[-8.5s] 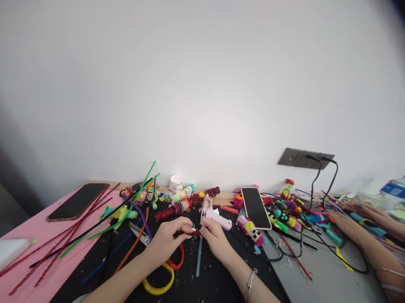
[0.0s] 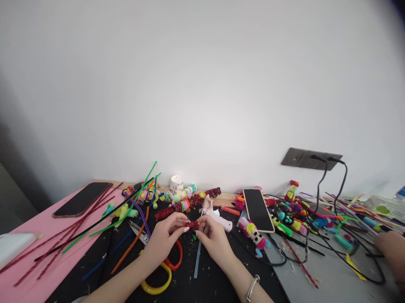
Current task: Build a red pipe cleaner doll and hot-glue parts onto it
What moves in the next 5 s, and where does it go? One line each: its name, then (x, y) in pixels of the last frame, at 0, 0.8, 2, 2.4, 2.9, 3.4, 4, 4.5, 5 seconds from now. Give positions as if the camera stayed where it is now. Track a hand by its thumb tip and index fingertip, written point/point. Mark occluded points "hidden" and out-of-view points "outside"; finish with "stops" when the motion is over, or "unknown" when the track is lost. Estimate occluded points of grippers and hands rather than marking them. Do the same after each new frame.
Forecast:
small red pipe cleaner coil: (192, 225) (183, 222) stops
long green pipe cleaner: (118, 211) (118, 211) (118, 209) (116, 209) (145, 199) (184, 222) (195, 213) (215, 259) (216, 259)
left hand: (188, 227)/(188, 222) (176, 221)/(182, 216) (150, 199)/(150, 190) (145, 199)/(146, 190) (152, 199)/(158, 193) (177, 223)/(189, 218) (166, 206)/(168, 199) (181, 231)/(188, 220) (180, 226)/(184, 224)
right hand: (198, 232)/(196, 226) (206, 222)/(203, 221) (210, 219)/(209, 229) (210, 219)/(210, 230) (210, 218)/(211, 230) (202, 221)/(199, 218) (224, 207)/(224, 217) (216, 211)/(216, 221) (224, 209)/(226, 212)

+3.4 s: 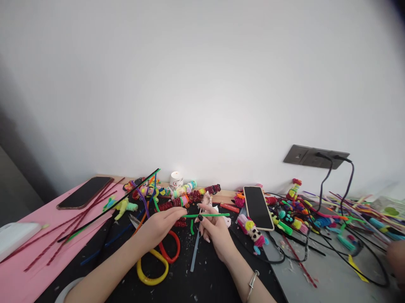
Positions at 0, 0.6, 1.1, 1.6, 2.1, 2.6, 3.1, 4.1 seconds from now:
small red pipe cleaner coil: (179, 217) (179, 217) (180, 219) (179, 217) (177, 207) (176, 205) (180, 211) (191, 224)
long green pipe cleaner: (180, 216) (191, 207) (209, 252) (210, 252) (218, 248) (224, 223) stops
red lighter: (230, 208) (230, 208) (230, 208) (230, 208) (230, 208) (230, 208) (226, 191) (202, 218)
left hand: (175, 218)/(187, 213) (165, 201)/(167, 194) (179, 225)/(186, 216) (178, 221)/(182, 219) (176, 210)/(179, 207) (175, 208)/(178, 204) (180, 209)/(178, 208) (190, 226)/(191, 225)
right hand: (200, 217)/(197, 213) (222, 204)/(222, 214) (214, 207)/(214, 217) (223, 205)/(224, 208) (234, 200)/(231, 203) (232, 198)/(232, 192) (228, 193)/(226, 191) (196, 222)/(196, 222)

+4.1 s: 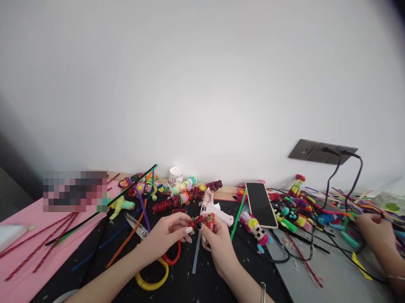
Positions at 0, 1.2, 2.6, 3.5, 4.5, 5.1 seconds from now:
red lighter: (206, 221) (210, 229) (208, 227) (207, 227) (238, 219) (225, 219)
left hand: (192, 227)/(192, 225) (193, 224)/(191, 241) stops
right hand: (198, 223)/(198, 222) (210, 216)/(209, 239) (208, 218)/(209, 237) (206, 218)/(208, 238) (244, 212)/(235, 234) (227, 210)/(218, 225)

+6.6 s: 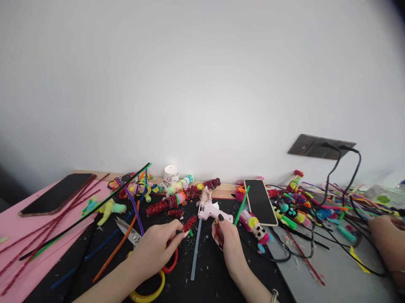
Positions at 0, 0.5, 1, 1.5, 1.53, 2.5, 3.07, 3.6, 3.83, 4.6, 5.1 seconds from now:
small red pipe cleaner coil: (189, 223) (189, 222) (188, 222) (184, 225) (183, 225) (179, 223) stops
small red pipe cleaner coil: (175, 213) (175, 213) (175, 213) (175, 213) (175, 213) (174, 204) (187, 213) (171, 203) (171, 207) hidden hidden
red lighter: (219, 232) (219, 233) (218, 233) (218, 233) (218, 233) (219, 235) (216, 233) (226, 200) (227, 195) (224, 199) (224, 197)
left hand: (183, 232)/(179, 239) (183, 230)/(179, 241) (179, 226)/(184, 219) (175, 228)/(180, 220) (175, 228)/(180, 220) (174, 211)/(175, 200) (181, 218)/(181, 207) (170, 208)/(168, 201) (170, 211)/(170, 204) (174, 223)/(177, 222) (175, 222)/(178, 219)
right hand: (219, 215)/(214, 235) (218, 215)/(214, 235) (218, 216)/(214, 236) (217, 216)/(214, 235) (217, 217)/(214, 235) (218, 216)/(213, 235) (218, 217)/(212, 238) (223, 197)/(224, 200) (223, 193)/(226, 197) (225, 199)/(221, 196) (220, 221)/(218, 207)

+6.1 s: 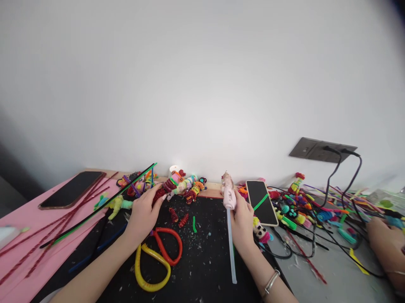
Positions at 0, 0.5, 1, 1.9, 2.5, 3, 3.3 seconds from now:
red pipe cleaner doll with colorful bands: (171, 183) (181, 192) (181, 199) (185, 201) (174, 196) (171, 192) (178, 199)
pale pink hot glue gun: (228, 193) (241, 190) (227, 204) (216, 210) (217, 207) (217, 207) (215, 212)
left hand: (164, 195)/(163, 184) (177, 205)/(183, 196) (175, 210)/(181, 208) (185, 216)/(187, 211) (180, 209)/(172, 201) (176, 209)/(174, 192) (185, 219)/(181, 202)
right hand: (231, 205)/(230, 190) (230, 199)/(228, 191) (218, 207)/(217, 206) (211, 216)/(213, 217) (215, 212)/(212, 217) (214, 212)/(212, 216) (209, 217)/(210, 219)

